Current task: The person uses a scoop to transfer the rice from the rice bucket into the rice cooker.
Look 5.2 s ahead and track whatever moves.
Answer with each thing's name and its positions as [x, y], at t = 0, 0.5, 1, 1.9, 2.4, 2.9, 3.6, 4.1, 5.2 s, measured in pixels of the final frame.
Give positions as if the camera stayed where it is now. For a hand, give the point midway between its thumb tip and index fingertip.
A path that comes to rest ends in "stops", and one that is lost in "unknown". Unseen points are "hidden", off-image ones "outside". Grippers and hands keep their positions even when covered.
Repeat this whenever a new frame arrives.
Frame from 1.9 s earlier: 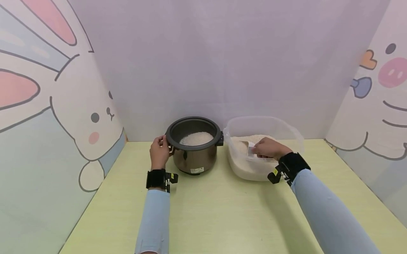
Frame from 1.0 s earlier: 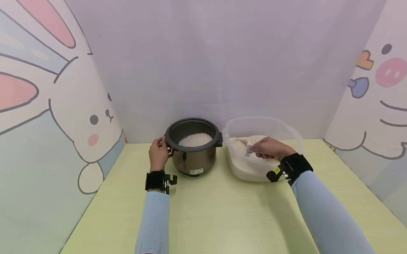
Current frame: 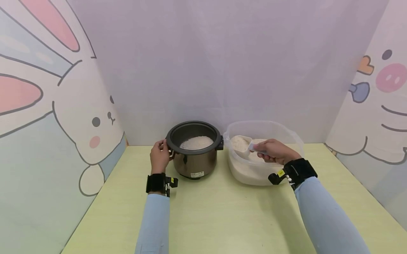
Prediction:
white plastic rice scoop: [242, 145] [243, 142] [246, 136] [238, 119] [224, 118] [220, 117] [215, 115] [206, 112] [200, 111]
right hand: [255, 148] [257, 146] [258, 141] [247, 128] [234, 130] [228, 132] [221, 130] [213, 129] [208, 124]

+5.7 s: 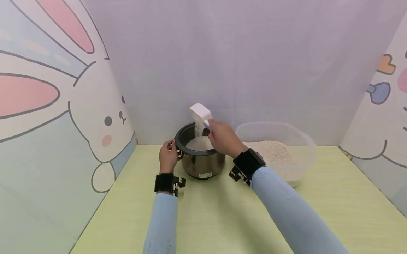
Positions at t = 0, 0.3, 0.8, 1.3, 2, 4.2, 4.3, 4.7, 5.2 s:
white plastic rice scoop: [201, 114] [199, 119] [201, 125] [235, 116] [270, 132] hidden hidden [268, 157] [266, 157]
right hand: [212, 127] [211, 132] [215, 136] [244, 129] [279, 144] unknown

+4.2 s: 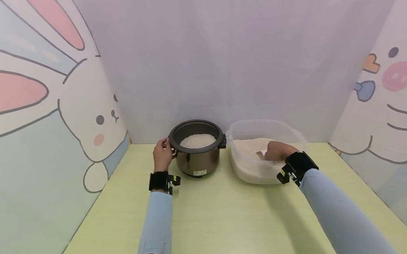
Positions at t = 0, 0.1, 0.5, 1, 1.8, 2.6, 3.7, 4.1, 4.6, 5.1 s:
white plastic rice scoop: hidden hidden [261, 154] [259, 154] [253, 153] [247, 149] [251, 135] [251, 126] [238, 113] [223, 113]

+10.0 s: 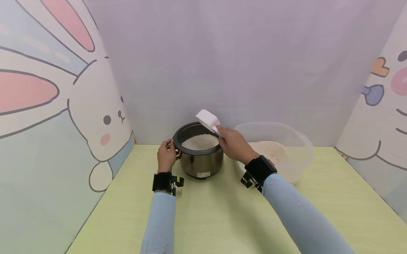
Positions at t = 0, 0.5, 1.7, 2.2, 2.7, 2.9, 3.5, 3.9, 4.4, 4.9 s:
white plastic rice scoop: [208, 120] [232, 114] [277, 142] [271, 150] [268, 152] [265, 153] [261, 154] [259, 154] [252, 154] [250, 152]
right hand: [221, 132] [244, 127] [281, 156] [280, 159] [276, 159] [275, 160] [272, 160] [271, 160] [262, 158] [266, 155]

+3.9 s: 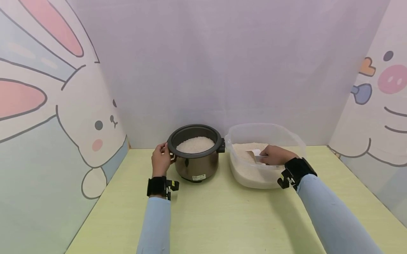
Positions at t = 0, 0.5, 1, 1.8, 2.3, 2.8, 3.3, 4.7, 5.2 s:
white plastic rice scoop: [253, 155] [247, 155] [244, 153] [244, 146] [251, 134] [251, 121] [234, 116] [217, 115] [215, 113]
right hand: [265, 161] [257, 159] [260, 156] [263, 148] [266, 139] [261, 128] [241, 125] [223, 128] [222, 123]

